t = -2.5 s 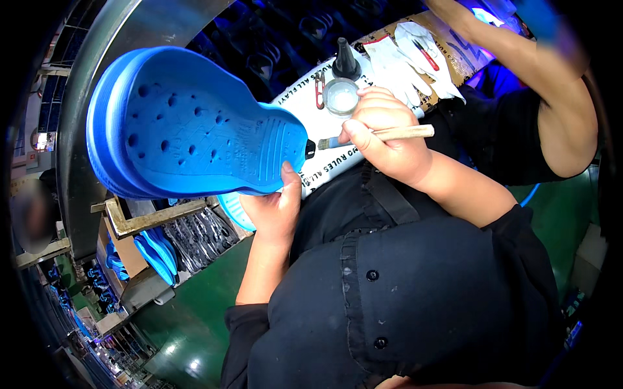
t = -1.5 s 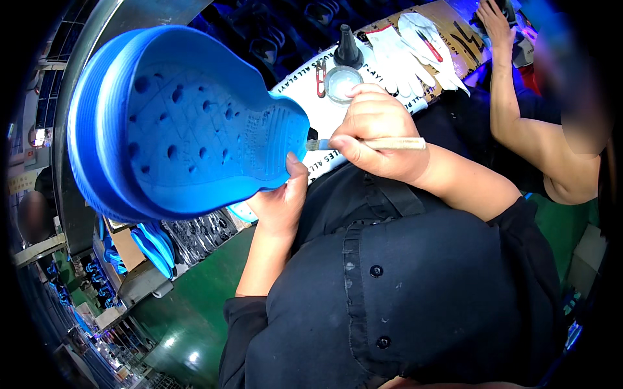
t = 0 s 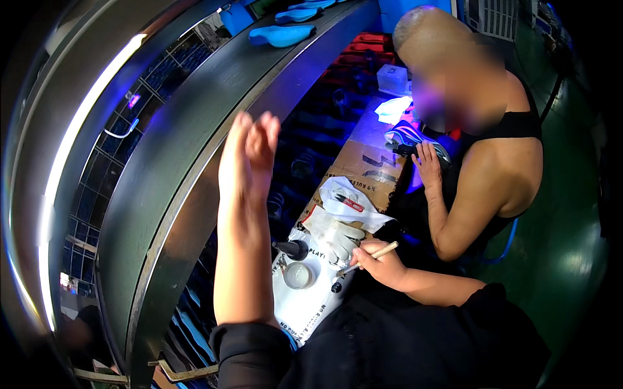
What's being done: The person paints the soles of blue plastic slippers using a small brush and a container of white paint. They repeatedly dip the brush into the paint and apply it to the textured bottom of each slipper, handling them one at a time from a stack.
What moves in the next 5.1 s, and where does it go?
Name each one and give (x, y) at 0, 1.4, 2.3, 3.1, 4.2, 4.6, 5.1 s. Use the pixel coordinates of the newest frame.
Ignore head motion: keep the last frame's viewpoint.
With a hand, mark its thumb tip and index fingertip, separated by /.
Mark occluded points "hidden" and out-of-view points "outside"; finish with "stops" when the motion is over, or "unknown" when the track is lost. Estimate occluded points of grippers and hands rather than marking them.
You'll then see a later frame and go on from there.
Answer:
small wooden-handled brush: (368, 258) (325, 289) (306, 315) (304, 324) (303, 313) (316, 304) (370, 274)
stack of blue slipper soles: hidden (258, 339) (212, 321) (211, 339) (210, 321) (200, 323) (275, 182)
left hand: (244, 125)/(248, 121) (266, 353)/(269, 348) (270, 334)/(263, 329) (271, 335)/(262, 330) (269, 330)/(263, 326) (262, 332)/(254, 325) (266, 242)/(274, 206)
right hand: (353, 254)/(354, 264) (313, 281)/(317, 292) (289, 318)/(297, 319) (288, 328)/(294, 326) (285, 315)/(295, 317) (300, 304)/(308, 305) (352, 270)/(354, 277)

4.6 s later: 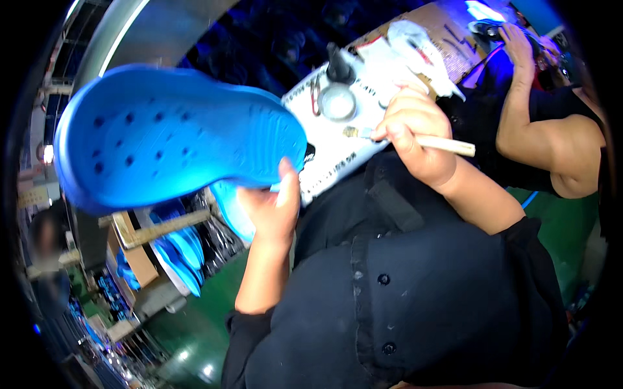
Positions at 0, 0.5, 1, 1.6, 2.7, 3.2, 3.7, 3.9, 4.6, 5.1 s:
small wooden-handled brush: (409, 140) (462, 137) (463, 127) (404, 133) (376, 151) (375, 166) (377, 165) (367, 166) (405, 137) (463, 126)
stack of blue slipper soles: (183, 136) outside hidden hidden hidden hidden hidden hidden hidden hidden
stack of blue slipper soles: (230, 206) (230, 206) (230, 206) (233, 195) (211, 131) (212, 133) (194, 167) (189, 174) (183, 166) (370, 8)
left hand: (284, 164)/(273, 151) outside (367, 78)/(360, 62) (230, 219)/(228, 211) (289, 179)/(271, 160) (287, 181)/(273, 161) (287, 184)/(271, 168) (286, 180)/(266, 165) (282, 177)/(261, 159) (465, 19)/outside
right hand: (386, 129)/(389, 137) (449, 120)/(444, 130) (453, 111)/(447, 123) (390, 120)/(385, 135) (345, 156)/(351, 157) (344, 166)/(351, 168) (351, 163)/(357, 167) (346, 156)/(350, 164) (393, 118)/(380, 139) (453, 107)/(438, 121)

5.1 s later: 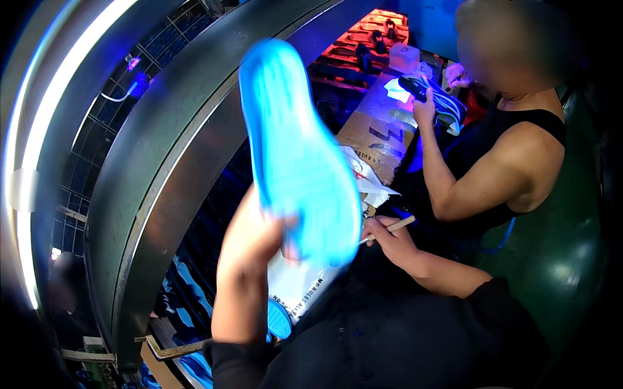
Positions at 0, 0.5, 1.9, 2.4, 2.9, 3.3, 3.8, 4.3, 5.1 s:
small wooden-handled brush: (384, 230) (387, 225) (376, 232) (391, 223) (390, 218) (386, 221) (317, 235) (309, 231) (290, 287)
stack of blue slipper soles: (297, 156) outside outside outside outside hidden hidden hidden hidden
stack of blue slipper soles: (277, 319) (277, 319) (185, 246) outside outside (233, 228) (238, 332) (224, 325) (198, 277)
left hand: (293, 208)/(292, 171) (289, 196)/(287, 193) (167, 303)/(163, 262) (265, 4)/(268, 10) (264, 6)/(267, 3) (191, 289)/(187, 254) (258, 353)/(260, 342) (251, 340)/(243, 329) (256, 301)/(237, 294)
right hand: (368, 222)/(362, 237) (379, 215)/(373, 229) (373, 223)/(366, 235) (382, 225)/(378, 221) (383, 218)/(378, 217) (379, 210)/(370, 226) (301, 238)/(305, 244) (294, 235)/(300, 239) (273, 288)/(281, 290)

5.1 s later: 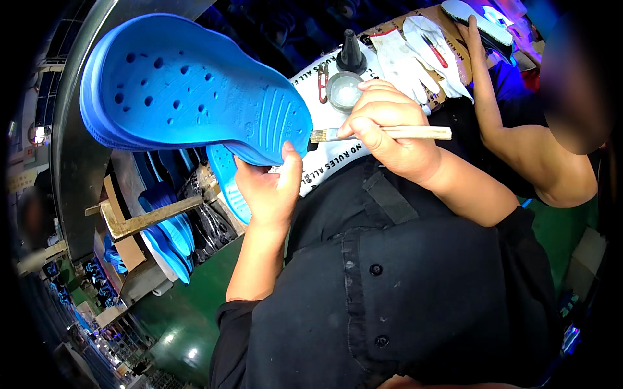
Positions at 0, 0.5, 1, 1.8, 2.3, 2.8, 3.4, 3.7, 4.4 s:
small wooden-handled brush: (381, 133) (378, 133) (365, 146) (379, 155) (385, 149) (385, 152) (369, 147) (388, 147) (477, 124)
stack of blue slipper soles: (200, 92) (198, 94) (201, 97) (195, 104) (210, 94) (219, 94) (230, 94) (218, 93) (230, 73)
left hand: (290, 144)/(260, 128) (291, 148)/(263, 132) (292, 150)/(263, 136) (291, 148)/(261, 134) (292, 147)/(257, 127) (294, 147)/(264, 129) (302, 153)/(275, 133) (299, 152)/(272, 133) (295, 185)/(253, 108)
right hand: (355, 126)/(353, 134) (346, 129)/(351, 135) (336, 145)/(344, 143) (346, 151)/(354, 153) (351, 144)/(358, 145) (349, 150)/(359, 148) (334, 147)/(346, 143) (351, 144)/(362, 144) (458, 100)/(440, 111)

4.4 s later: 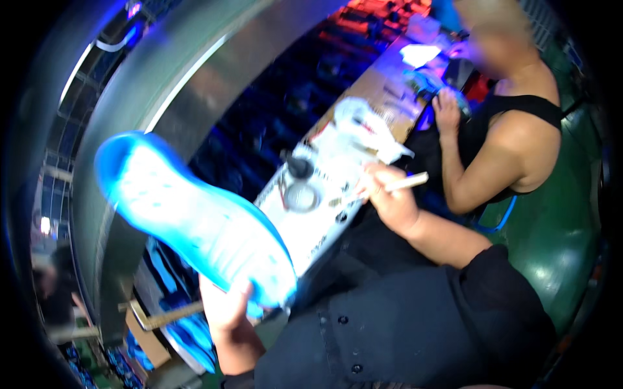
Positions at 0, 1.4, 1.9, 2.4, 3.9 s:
small wooden-handled brush: (391, 188) (358, 192) (337, 202) (321, 242) (322, 246)
stack of blue slipper soles: hidden (231, 272) (236, 240) (213, 221) (197, 228)
left hand: (246, 279)/(219, 237) (239, 301)/(240, 297) (267, 264)/(256, 254) (269, 256)/(250, 247) (261, 257)/(239, 247)
right hand: (365, 179)/(359, 192) (344, 185)/(342, 198) (323, 189)/(323, 209) (300, 244)/(308, 244) (305, 248)/(311, 248)

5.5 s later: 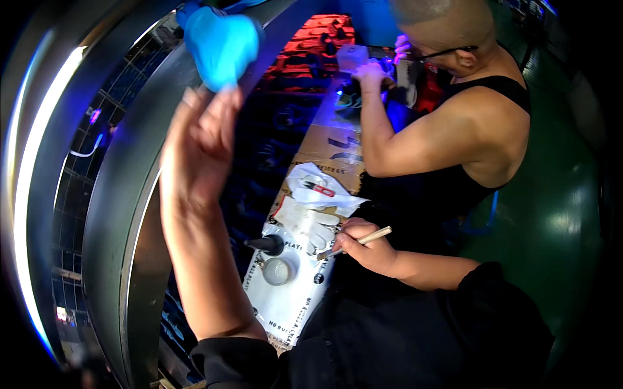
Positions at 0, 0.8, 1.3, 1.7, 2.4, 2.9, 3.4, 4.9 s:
small wooden-handled brush: (356, 243) (316, 259) (301, 266) (295, 275) (306, 277) (309, 272) (307, 275) (300, 245)
stack of blue slipper soles: (214, 384) (214, 384) (214, 384) (220, 385) (253, 345) (259, 329) (259, 329) (256, 334)
stack of blue slipper soles: outside outside outside outside outside outside outside (231, 357)
left hand: (195, 108)/(214, 99) outside outside outside (283, 367)/(282, 358) outside outside (272, 358)/(248, 349)
right hand: (342, 236)/(342, 247) (301, 261)/(302, 272) (288, 259)/(296, 268) (283, 269)/(292, 276) (293, 272)/(300, 281) (296, 265)/(304, 272) (294, 268)/(301, 275) (288, 238)/(293, 249)

